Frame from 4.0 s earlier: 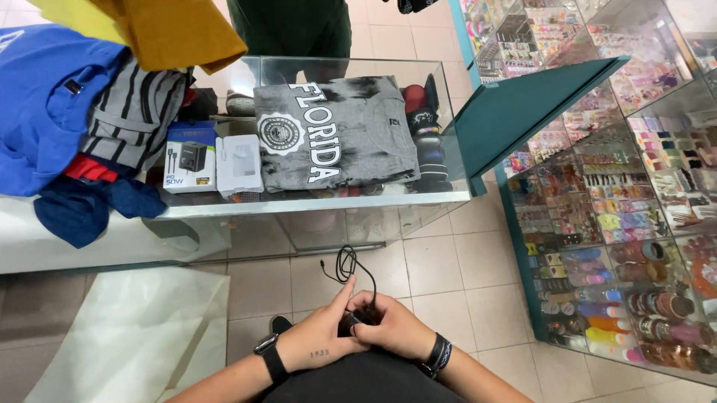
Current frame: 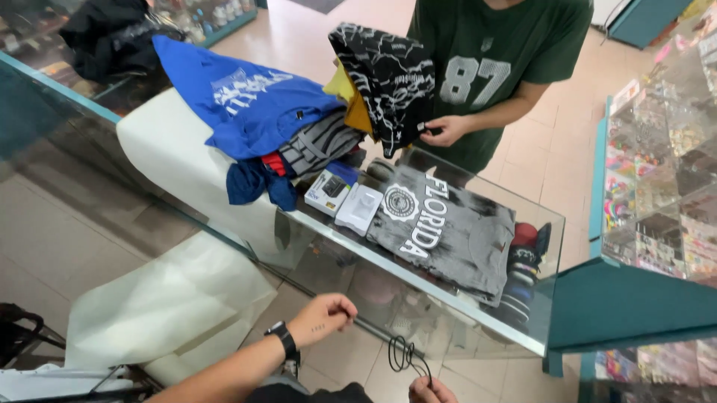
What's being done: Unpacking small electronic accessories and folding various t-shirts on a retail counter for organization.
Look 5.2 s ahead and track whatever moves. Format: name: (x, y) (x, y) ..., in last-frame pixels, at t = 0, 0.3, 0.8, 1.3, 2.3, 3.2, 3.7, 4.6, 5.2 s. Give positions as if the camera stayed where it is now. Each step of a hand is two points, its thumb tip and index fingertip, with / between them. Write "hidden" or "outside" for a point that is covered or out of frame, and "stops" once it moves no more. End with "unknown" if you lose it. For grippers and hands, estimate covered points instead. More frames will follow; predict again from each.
black charging cable: hidden (383, 335) (343, 311) (351, 307) (344, 263) (409, 328) (404, 310) (396, 246) (395, 245)
black charger adapter: hidden outside (355, 381) (343, 370) (333, 341) outside (400, 400) (365, 279) (362, 273)
left hand: (345, 313)/(354, 313) (323, 231)/(330, 230) (320, 180)/(329, 179) (333, 188)/(339, 185) (362, 263)/(370, 283) (416, 303)/(414, 329) (416, 318)/(413, 340) (396, 254)/(388, 264) (395, 242)/(395, 256)

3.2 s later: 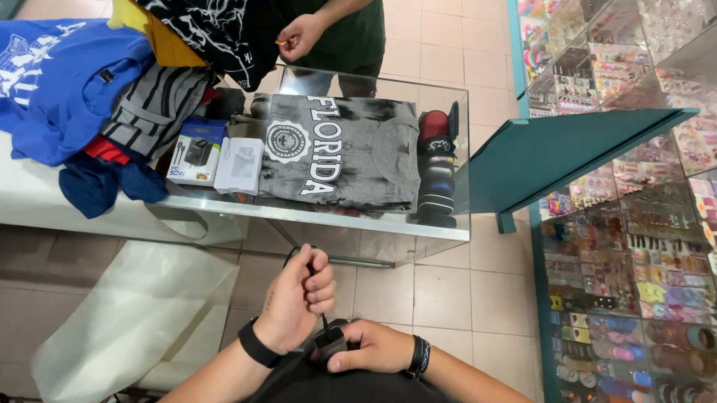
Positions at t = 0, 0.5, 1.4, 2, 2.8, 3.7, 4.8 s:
black charging cable: (311, 272) (308, 254) (289, 189) (289, 188) (355, 261) (346, 296) (300, 265)
black charger adapter: (329, 343) (328, 338) (260, 239) (257, 233) (311, 271) (339, 318) (301, 307)
left hand: (309, 246)/(314, 272) (324, 256)/(326, 279) (291, 198)/(285, 212) (288, 185)/(291, 200) (345, 248)/(345, 268) (342, 255)/(369, 262) (293, 252)/(305, 272)
right hand: (331, 368)/(315, 357) (339, 347)/(336, 343) (434, 168)/(426, 174) (433, 166)/(428, 170) (354, 239)/(348, 241) (352, 333)/(354, 328) (319, 271)/(306, 269)

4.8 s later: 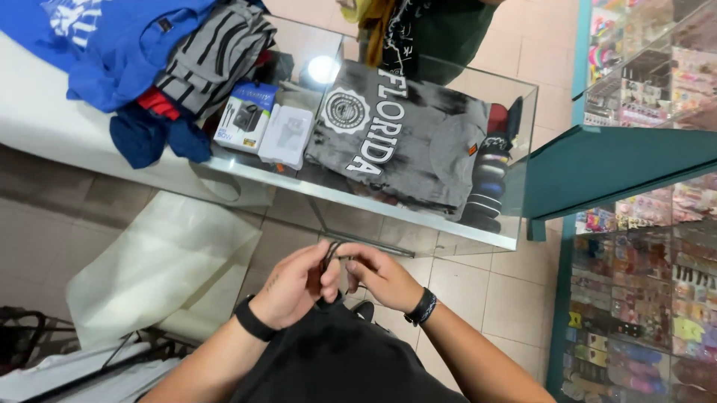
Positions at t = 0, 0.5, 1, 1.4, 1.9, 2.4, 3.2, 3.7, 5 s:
black charging cable: (332, 255) (351, 261) (366, 277) (351, 271) (353, 287) (359, 271) (373, 260) (379, 257) (382, 264)
black charger adapter: (328, 300) (352, 296) (351, 331) (345, 323) (333, 337) hidden hidden hidden (361, 306)
left hand: (327, 242)/(336, 264) (344, 245)/(365, 230) (365, 267)/(383, 284) (349, 258)/(363, 233) (344, 278)/(367, 301) (358, 262)/(374, 271) (362, 259)/(356, 286) (369, 264)/(377, 288) (375, 246)/(371, 274)
right hand: (350, 264)/(336, 260) (362, 300)/(367, 301) (380, 265)/(371, 258) (356, 311)/(361, 309) (382, 269)/(374, 269) (361, 311)/(362, 309) (381, 282)/(393, 232) (384, 263)/(381, 245) (378, 283)/(381, 284)

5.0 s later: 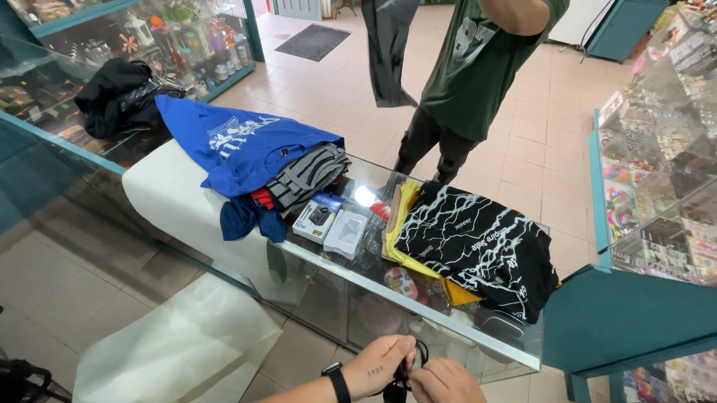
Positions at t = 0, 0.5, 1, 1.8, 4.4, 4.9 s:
black charging cable: (417, 355) (417, 371) (421, 374) (421, 337) (312, 252) (319, 256)
black charger adapter: (394, 393) (399, 396) (396, 382) (389, 352) (388, 261) (368, 260)
left hand: (413, 335)/(407, 362) (415, 343)/(406, 369) (421, 345)/(410, 366) (411, 315)/(401, 345) unknown
right hand: (411, 375)/(414, 377) (433, 377)/(443, 387) (417, 383)/(417, 372) (392, 366)/(389, 337) (382, 267)/(390, 260) (361, 265)/(370, 254)

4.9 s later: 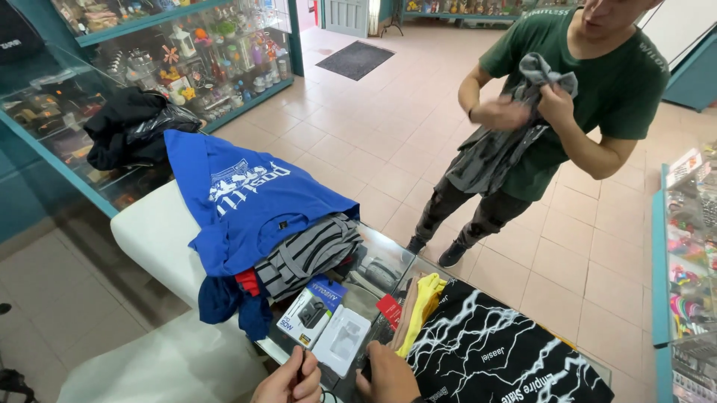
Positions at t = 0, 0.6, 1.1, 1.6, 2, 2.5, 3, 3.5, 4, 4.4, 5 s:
black charging cable: (303, 367) outside outside outside outside outside outside outside outside outside outside
left hand: (299, 346)/(306, 369) (267, 342)/(276, 359) (265, 378)/(266, 376) (297, 381)/outside (300, 368)/(302, 385) (330, 395)/outside outside (302, 380)/(311, 401) (291, 362)/(296, 382) (299, 375)/(293, 394) (276, 353)/(287, 394)
right hand: (356, 373)/(369, 359) (330, 368)/(335, 350) outside outside/(316, 393) outside outside outside outside outside outside outside

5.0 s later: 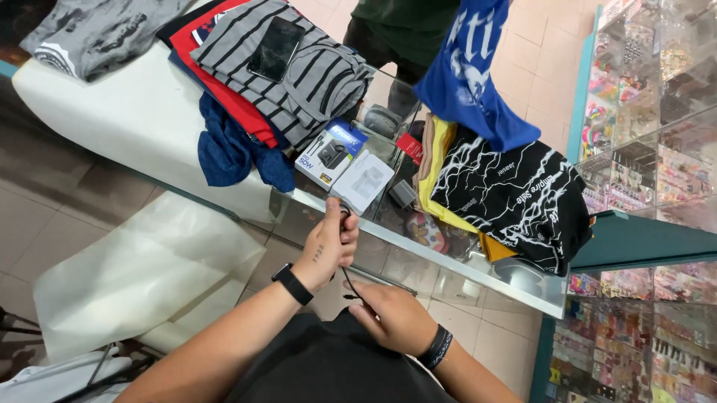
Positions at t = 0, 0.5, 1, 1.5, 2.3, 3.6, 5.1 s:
black charging cable: (344, 246) (342, 236) (356, 251) (347, 290) (344, 281) (344, 277) (395, 273)
left hand: (332, 197)/(351, 230) (350, 217)/(356, 208) (365, 226)/(385, 221) (367, 240)/(390, 241) (363, 234)/(376, 252) (345, 250)/(346, 271) (391, 271)/(398, 281)
right hand: (351, 309)/(345, 289) (362, 317)/(348, 307) (388, 262)/(380, 246) (378, 249)/(369, 248) (367, 248)/(369, 226) (349, 258)/(343, 252) (425, 265)/(415, 260)

